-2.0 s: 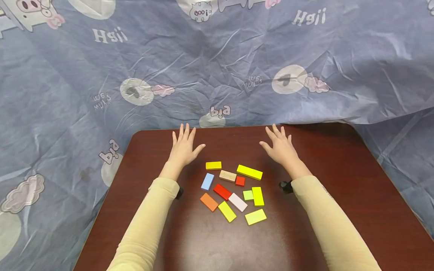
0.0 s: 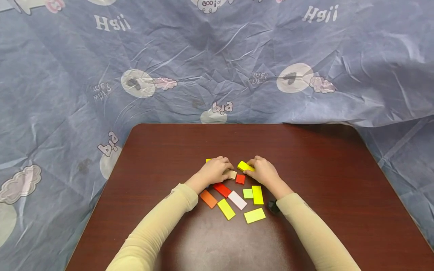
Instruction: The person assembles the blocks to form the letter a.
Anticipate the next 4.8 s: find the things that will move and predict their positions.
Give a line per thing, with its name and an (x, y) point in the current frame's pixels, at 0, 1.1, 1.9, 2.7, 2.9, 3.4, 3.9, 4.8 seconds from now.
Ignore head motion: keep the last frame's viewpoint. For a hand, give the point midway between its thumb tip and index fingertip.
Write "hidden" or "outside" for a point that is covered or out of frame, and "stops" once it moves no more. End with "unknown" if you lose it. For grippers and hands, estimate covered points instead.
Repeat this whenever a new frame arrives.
long yellow block: (248, 169) (245, 160) stops
natural wood block: (230, 174) (230, 174) (231, 173) (242, 180) (243, 181) (245, 179) (248, 175) (249, 175)
left hand: (236, 172) (236, 175) (237, 174) (247, 178) (248, 179) (248, 181) (252, 178) (252, 176)
right hand: (251, 169) (249, 154) stops

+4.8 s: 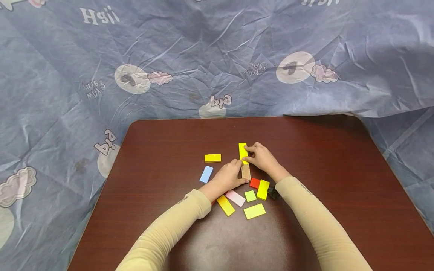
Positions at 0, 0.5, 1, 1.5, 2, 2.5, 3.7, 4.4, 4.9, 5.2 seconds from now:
small red square block: (255, 183) (255, 183) (255, 184) (253, 186) (234, 166) hidden (233, 166) (238, 166) (242, 171) (246, 169)
left hand: (251, 172) (257, 177) (261, 185) (261, 186) (242, 167) (248, 170) (241, 167) (243, 168) (248, 172) (249, 171)

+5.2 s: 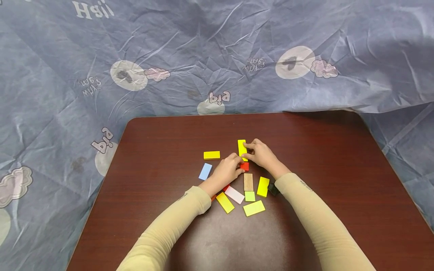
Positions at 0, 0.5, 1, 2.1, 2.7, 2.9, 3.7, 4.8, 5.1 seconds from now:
left hand: (249, 168) (250, 166) (250, 166) (246, 164) (249, 174) (249, 179) (247, 175) (238, 163) (222, 155)

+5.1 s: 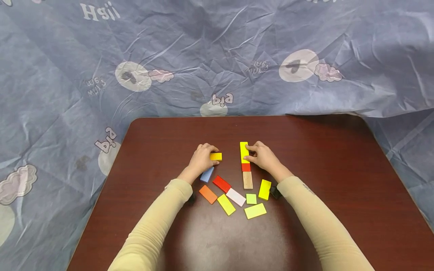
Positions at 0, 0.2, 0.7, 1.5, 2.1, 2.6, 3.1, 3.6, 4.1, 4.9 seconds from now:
short yellow block: (215, 157) (215, 156) (225, 142) (234, 139) stops
light blue block: (207, 175) (207, 175) (207, 175) (207, 175) (207, 175) (208, 172) (211, 150) (216, 141) (219, 139) (220, 139)
left hand: (224, 157) (222, 157) (228, 144) (236, 140) (235, 140) (216, 162) (215, 152) (221, 142) (223, 139) (225, 139)

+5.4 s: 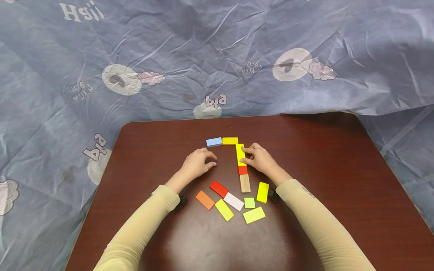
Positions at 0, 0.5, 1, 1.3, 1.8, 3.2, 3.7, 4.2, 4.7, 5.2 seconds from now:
red rectangular block: (219, 189) (219, 188) (219, 177) (224, 160) (228, 160) stops
orange block: (205, 200) (205, 200) (205, 200) (205, 200) (205, 200) (205, 200) (205, 200) (206, 201) (202, 179) (209, 162)
left hand: (221, 162) (223, 189) (224, 177) (228, 161) (233, 161) (230, 158) (210, 184) (209, 190) (208, 181) (214, 164)

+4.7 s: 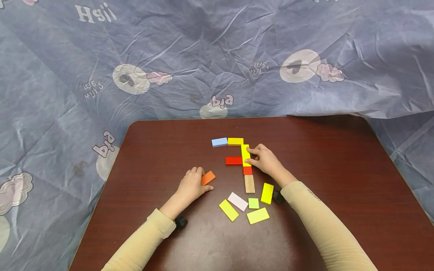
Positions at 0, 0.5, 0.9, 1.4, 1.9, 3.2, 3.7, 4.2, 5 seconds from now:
orange block: (207, 178) (214, 162) stops
small green square block: (254, 203) (254, 203) (254, 203) (254, 203) (254, 203) (253, 203) (246, 206) (239, 198) (239, 192)
left hand: (213, 181) (219, 164) (221, 162) stops
right hand: (251, 155) (251, 155) (251, 155) (251, 155) (252, 155) (258, 204) (251, 207) (244, 200) (244, 193)

